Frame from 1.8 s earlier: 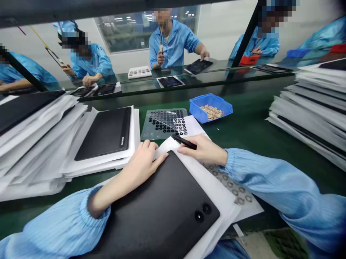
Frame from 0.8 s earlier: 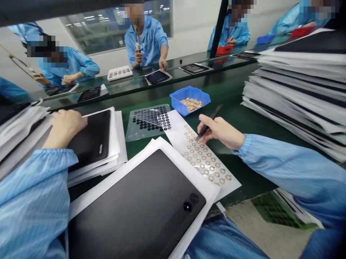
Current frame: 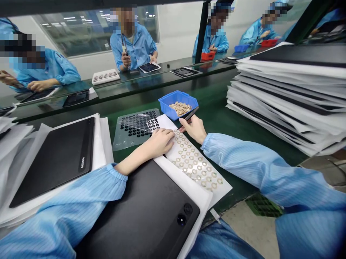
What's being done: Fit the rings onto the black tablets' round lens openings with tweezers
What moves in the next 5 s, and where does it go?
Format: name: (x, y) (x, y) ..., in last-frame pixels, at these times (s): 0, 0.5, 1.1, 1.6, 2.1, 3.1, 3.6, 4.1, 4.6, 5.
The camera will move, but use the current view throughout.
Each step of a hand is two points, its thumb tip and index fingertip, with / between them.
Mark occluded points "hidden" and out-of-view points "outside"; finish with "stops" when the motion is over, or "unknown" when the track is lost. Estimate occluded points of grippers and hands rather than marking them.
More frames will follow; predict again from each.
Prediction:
black tweezers: (188, 119) (199, 161) (212, 178) (213, 179) (228, 190) (231, 200) (183, 82) (150, 126) (138, 140) (144, 124)
small gold ring: hidden (185, 196) (188, 209) (188, 208) (188, 207) (189, 215) (178, 99) hidden hidden hidden
left hand: (174, 141)/(175, 138) (168, 147)/(169, 145) (172, 243)/(193, 226) (174, 243)/(193, 227) (181, 249)/(193, 216) (178, 225)/(185, 210) (176, 225)/(182, 214) (154, 180)/(159, 183) (135, 146)/(139, 150) (137, 130)/(140, 131)
right hand: (179, 120)/(183, 121) (185, 160)/(194, 164) (197, 180)/(204, 187) (196, 182)/(203, 188) (200, 194)/(204, 197) (208, 207)/(212, 212) (178, 88)/(177, 86) (149, 129)/(150, 131) (143, 140)/(144, 143) (140, 129)/(145, 133)

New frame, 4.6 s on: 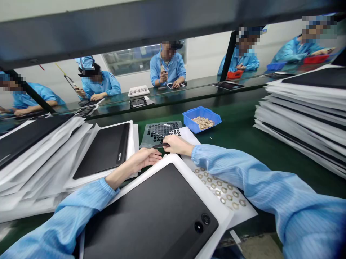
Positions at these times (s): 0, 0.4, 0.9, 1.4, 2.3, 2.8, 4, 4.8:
black tweezers: (161, 146) (169, 133) (167, 136) (170, 133) (219, 204) (211, 243) (252, 222) (251, 219)
left hand: (159, 151)/(162, 155) (162, 137)/(164, 139) (164, 138)/(166, 141) (165, 139)/(167, 142) (184, 207)/(178, 215) (185, 207)/(178, 216) (181, 221)/(205, 220) (187, 231)/(205, 224)
right hand: (166, 147)/(166, 149) (165, 136)/(169, 141) (166, 140)/(165, 143) (168, 137)/(169, 141) (212, 216)/(212, 222) (215, 221)/(217, 234) (213, 212)/(217, 220) (213, 213)/(219, 221)

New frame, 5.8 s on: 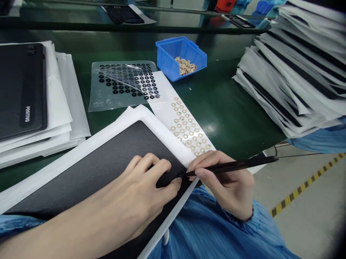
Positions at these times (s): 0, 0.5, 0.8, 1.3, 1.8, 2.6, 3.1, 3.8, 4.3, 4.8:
black tweezers: (230, 167) (230, 162) (222, 154) (223, 148) (101, 65) (156, 107) (179, 52) (199, 78) (197, 84) (217, 97)
black tablet with white liner: (103, 186) (103, 186) (103, 186) (103, 186) (103, 186) (122, 196) (72, 159) outside stops
left hand: (158, 190)/(180, 181) (165, 186)/(164, 188) (165, 185)/(158, 185) (165, 183)/(157, 185) (167, 189)/(158, 182) (132, 127)/(119, 120) unknown
right hand: (194, 168)/(195, 171) (202, 169)/(200, 172) (190, 173)/(191, 169) (196, 163)/(199, 166) (88, 80)/(98, 81) (146, 117)/(159, 121) (158, 63)/(173, 93) (182, 73)/(187, 86) (185, 80)/(190, 86) (203, 87)/(201, 103)

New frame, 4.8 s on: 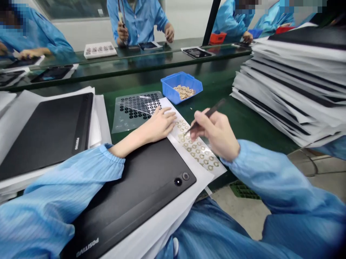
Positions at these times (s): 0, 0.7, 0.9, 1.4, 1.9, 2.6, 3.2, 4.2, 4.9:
black tweezers: (205, 117) (214, 160) (215, 159) (216, 159) (230, 169) (232, 174) (215, 68) (137, 124) (140, 100)
small gold ring: (182, 137) (187, 176) (187, 176) (187, 175) (188, 172) (187, 174) (184, 99) hidden hidden
left hand: (174, 124)/(177, 120) (177, 194)/(187, 187) (177, 194)/(188, 188) (177, 193)/(187, 187) (179, 192)/(188, 179) (178, 184)/(184, 176) (177, 183)/(183, 173) (126, 119)/(122, 116) (131, 107)/(133, 109)
right hand: (193, 112)/(196, 122) (206, 156)/(205, 164) (205, 156)/(205, 164) (205, 158)/(207, 165) (211, 169)/(212, 167) (205, 172)/(210, 173) (194, 75)/(199, 79) (141, 124)/(142, 126) (138, 109)/(143, 113)

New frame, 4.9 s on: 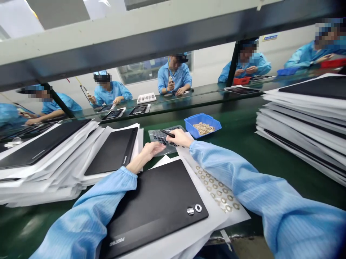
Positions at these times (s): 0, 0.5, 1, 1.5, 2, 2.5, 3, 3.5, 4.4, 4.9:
black tweezers: (168, 134) (168, 139) (167, 141) (192, 149) (208, 188) (203, 195) (238, 192) (228, 200) (182, 138) (161, 134)
small black lens ring: hidden hidden hidden (186, 166) (199, 207) stops
right hand: (166, 140)/(169, 143) (163, 144)/(167, 146) (164, 143)/(169, 146) (186, 165)/(189, 167) (203, 207)/(201, 208) (203, 206)/(209, 210) (225, 179)/(218, 203) (209, 192)/(216, 204) (169, 144)/(177, 146) (155, 141)/(161, 142)

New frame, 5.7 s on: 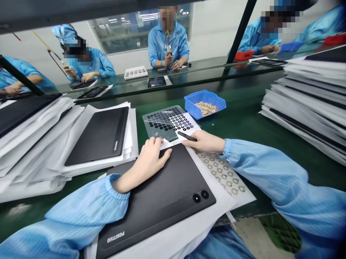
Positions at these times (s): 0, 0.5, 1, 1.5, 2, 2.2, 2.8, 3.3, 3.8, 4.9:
black tweezers: (187, 137) (200, 114) (227, 120) (216, 125) (225, 130) (223, 171) (226, 173) (232, 178) (241, 184) (213, 87)
black tablet with white liner: (156, 198) (126, 163) (100, 132) stops
small gold ring: hidden hidden hidden hidden (201, 144) (206, 195) (204, 194) (204, 194) (204, 193) hidden
right hand: (181, 143)/(195, 148) (186, 120)/(191, 130) (219, 106)/(215, 126) (203, 126)/(208, 130) (206, 131)/(212, 138) (211, 166)/(215, 176) (211, 172)/(217, 181) (210, 182)/(217, 185) (217, 189)/(221, 185) (207, 92)/(207, 95)

